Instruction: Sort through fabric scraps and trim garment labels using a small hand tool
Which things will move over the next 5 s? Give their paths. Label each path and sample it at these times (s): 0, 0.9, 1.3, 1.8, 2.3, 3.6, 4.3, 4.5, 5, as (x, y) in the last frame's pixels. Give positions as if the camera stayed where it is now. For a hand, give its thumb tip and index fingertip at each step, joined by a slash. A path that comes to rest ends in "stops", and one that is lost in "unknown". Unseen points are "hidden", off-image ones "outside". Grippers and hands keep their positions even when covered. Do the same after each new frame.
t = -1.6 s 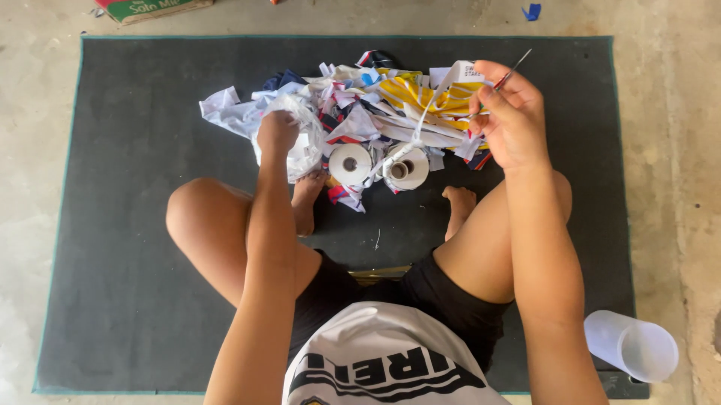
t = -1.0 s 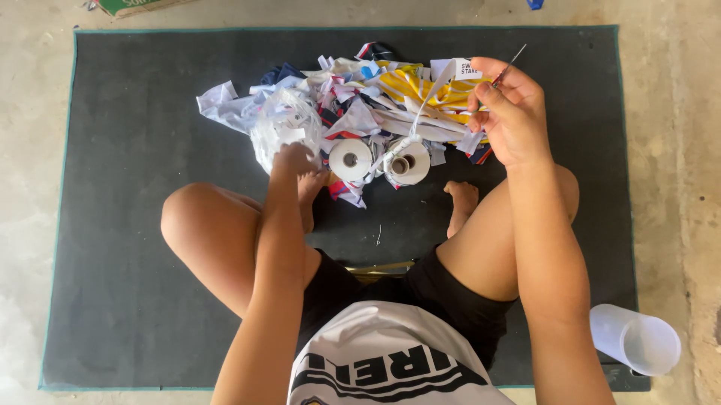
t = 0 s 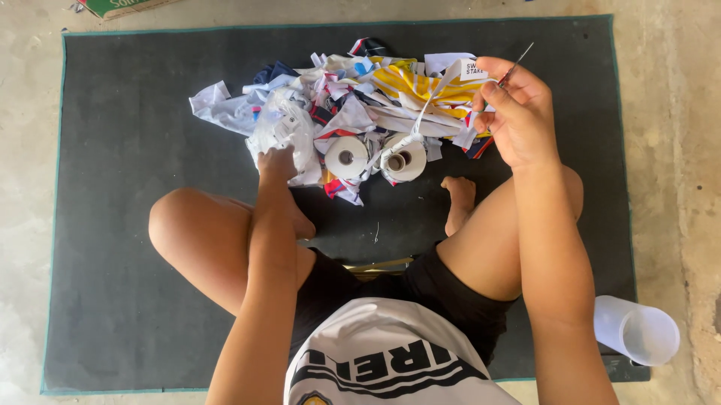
small thread snips: (510, 71) (482, 76) (488, 79) (476, 90) (476, 116) (474, 121) (467, 111) (450, 121) (435, 129)
white plastic bag of labels: (284, 130) (286, 154) (287, 149) (285, 156) (285, 156) (283, 146) (276, 157) stops
white printed label strip: (444, 82) (427, 88) (429, 91) (430, 107) (441, 122) (436, 122) (434, 113) (420, 122) (400, 116)
left hand: (292, 169)/(292, 151) (238, 224)/(268, 222) (329, 251)/(325, 250) (397, 160)/(400, 127) (431, 192)/(423, 122) (275, 187)/(279, 178) (385, 149)/(392, 95) (415, 160)/(404, 89) (396, 128)/(396, 97)
right hand: (483, 85)/(478, 66) (460, 90)/(456, 71) (462, 94)/(457, 76) (452, 107)/(448, 89) (459, 133)/(453, 112) (457, 134)/(449, 113) (450, 126)/(445, 105) (433, 132)/(424, 114) (423, 146)/(414, 124)

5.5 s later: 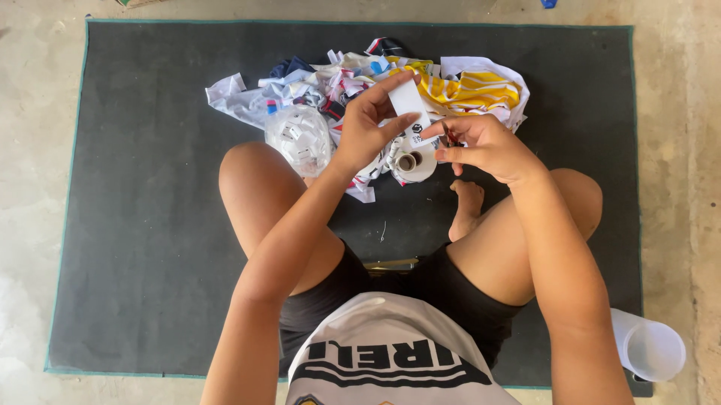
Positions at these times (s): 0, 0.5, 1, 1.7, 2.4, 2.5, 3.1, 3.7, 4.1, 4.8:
small thread snips: (451, 137) (443, 160) (443, 170) (482, 113) (452, 114) (450, 115) (446, 112) (446, 108) (445, 110) (437, 115)
white printed label strip: (411, 113) (405, 118) (406, 124) (415, 129) (422, 137) (422, 137) (420, 134) stops
left hand: (417, 117)/(411, 76) (411, 121)/(408, 71) (406, 119)/(404, 65) (419, 148)/(428, 82) (424, 160)/(441, 93) (425, 158)/(441, 94) (423, 156)/(435, 90) (421, 152)/(429, 82) (421, 152)/(429, 81) (421, 159)/(433, 87)
right hand: (434, 155)/(421, 137) (432, 180)/(416, 162) (436, 191)/(423, 170) (472, 118)/(475, 93) (466, 109)/(466, 88) (465, 108)/(464, 88) (453, 116)/(454, 89) (452, 109)/(445, 89) (449, 109)/(450, 101) (453, 104)/(443, 105)

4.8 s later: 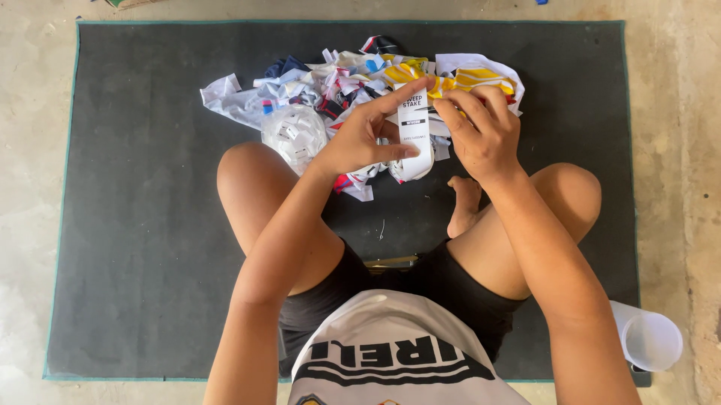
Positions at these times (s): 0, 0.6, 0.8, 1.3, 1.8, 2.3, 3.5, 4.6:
small thread snips: (433, 110) (431, 111) (432, 111) (431, 112) (436, 106) (428, 114) (432, 107) (525, 101)
white printed label strip: (413, 128) (414, 130) (415, 130) (415, 130) (410, 127) (417, 133) (414, 103) (444, 94)
cut white label piece: hidden hidden hidden hidden hidden hidden (416, 148) (374, 130)
left hand: (417, 155)/(427, 82) (417, 157)/(426, 81) (418, 158)/(426, 82) (417, 158)/(426, 81) (413, 158)/(420, 74) (418, 161)/(429, 84) (418, 160)/(426, 82) (368, 131)/(382, 69)
right hand: (448, 98)/(438, 100) (451, 104)/(431, 99) (451, 104)/(432, 100) (451, 103)/(430, 100) (455, 100)/(440, 94) (447, 111)/(424, 106) (449, 108)/(443, 94) (480, 91)/(468, 78)

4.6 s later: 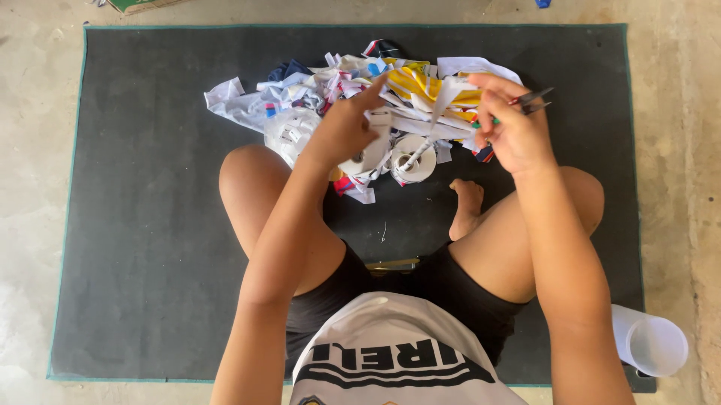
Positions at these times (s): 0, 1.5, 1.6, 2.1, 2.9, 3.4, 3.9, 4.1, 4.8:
small thread snips: (526, 105) (521, 103) (519, 104) (497, 110) (471, 130) (465, 139) (479, 126) (489, 119) (552, 101)
white printed label strip: (446, 97) (442, 97) (441, 98) (431, 101) (406, 119) (410, 119) (422, 114) (436, 110) (476, 149)
left hand: (370, 133)/(384, 73) (327, 126)/(316, 103) (341, 127)/(334, 105) (424, 174)/(415, 88) (380, 107)/(406, 75) (382, 107)/(398, 73) (400, 111)/(393, 92) (419, 129)/(415, 123) (396, 172)/(404, 146)
right hand: (481, 94)/(469, 82) (481, 92)/(471, 81) (480, 92)/(468, 82) (460, 112)/(447, 94) (435, 147)/(425, 138) (434, 148)/(427, 142) (449, 130)/(446, 124) (458, 118)/(454, 105) (516, 100)/(513, 131)

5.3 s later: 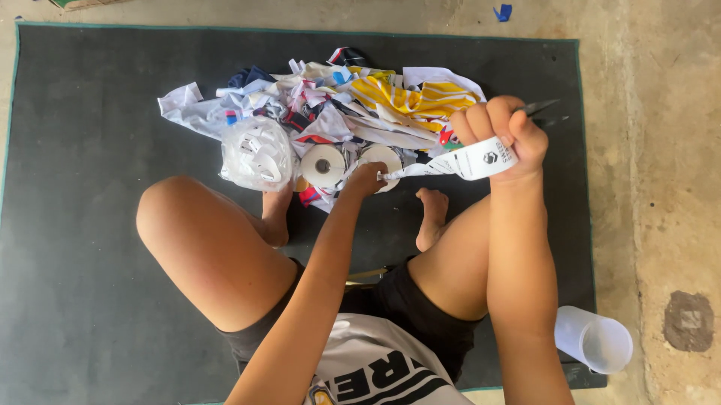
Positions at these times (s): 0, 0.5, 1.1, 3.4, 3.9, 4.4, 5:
small thread snips: (536, 115) (427, 104) hidden hidden (398, 92) (383, 108) hidden
white printed label strip: (460, 162) (344, 149) (338, 165) (458, 114) (386, 182) (317, 148) (350, 174)
left hand: (385, 182)/(384, 174) (369, 157)/(363, 171) (326, 147)/(300, 157) (348, 213)/(337, 216) (408, 259)/(408, 257) (342, 193)/(362, 194) (225, 146)/(241, 150)
right hand: (521, 114)/(508, 143) (416, 108)/(415, 114) (376, 201)/(371, 200) unknown

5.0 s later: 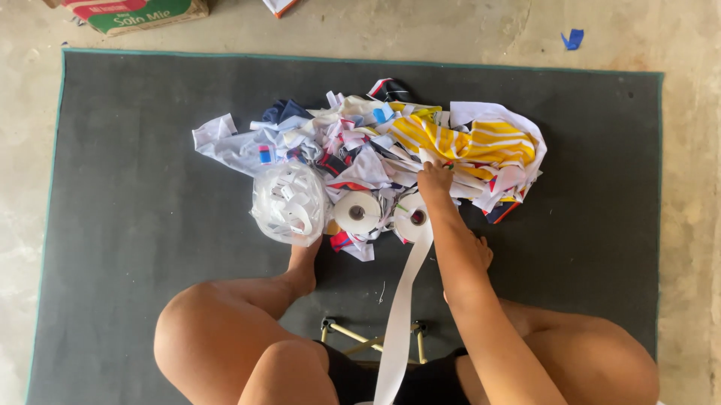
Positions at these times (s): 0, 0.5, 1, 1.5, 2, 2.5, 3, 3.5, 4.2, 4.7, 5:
small thread snips: hidden hidden (522, 94) (504, 314) (452, 387) outside outside (436, 382) (445, 315) outside outside
white printed label strip: (401, 304) (416, 313) outside (482, 377) (434, 339) (414, 332) (402, 354) (407, 404) (419, 281) (411, 309) (386, 356)
left hand: (263, 271)/(281, 272) outside outside outside (416, 246)/(403, 256) (415, 283)/(412, 297) (420, 300)/(409, 269) (390, 276)/(378, 252) (426, 259)/(406, 223) (377, 200)/(360, 184) (395, 216)/(381, 187)
right hand: (423, 177)/(422, 181) (428, 185)/(413, 174) (517, 113)/(505, 109) (497, 259)/(454, 285) (454, 395)/(451, 393) outside outside (418, 398)/(406, 376) (417, 324)/(426, 319) outside outside

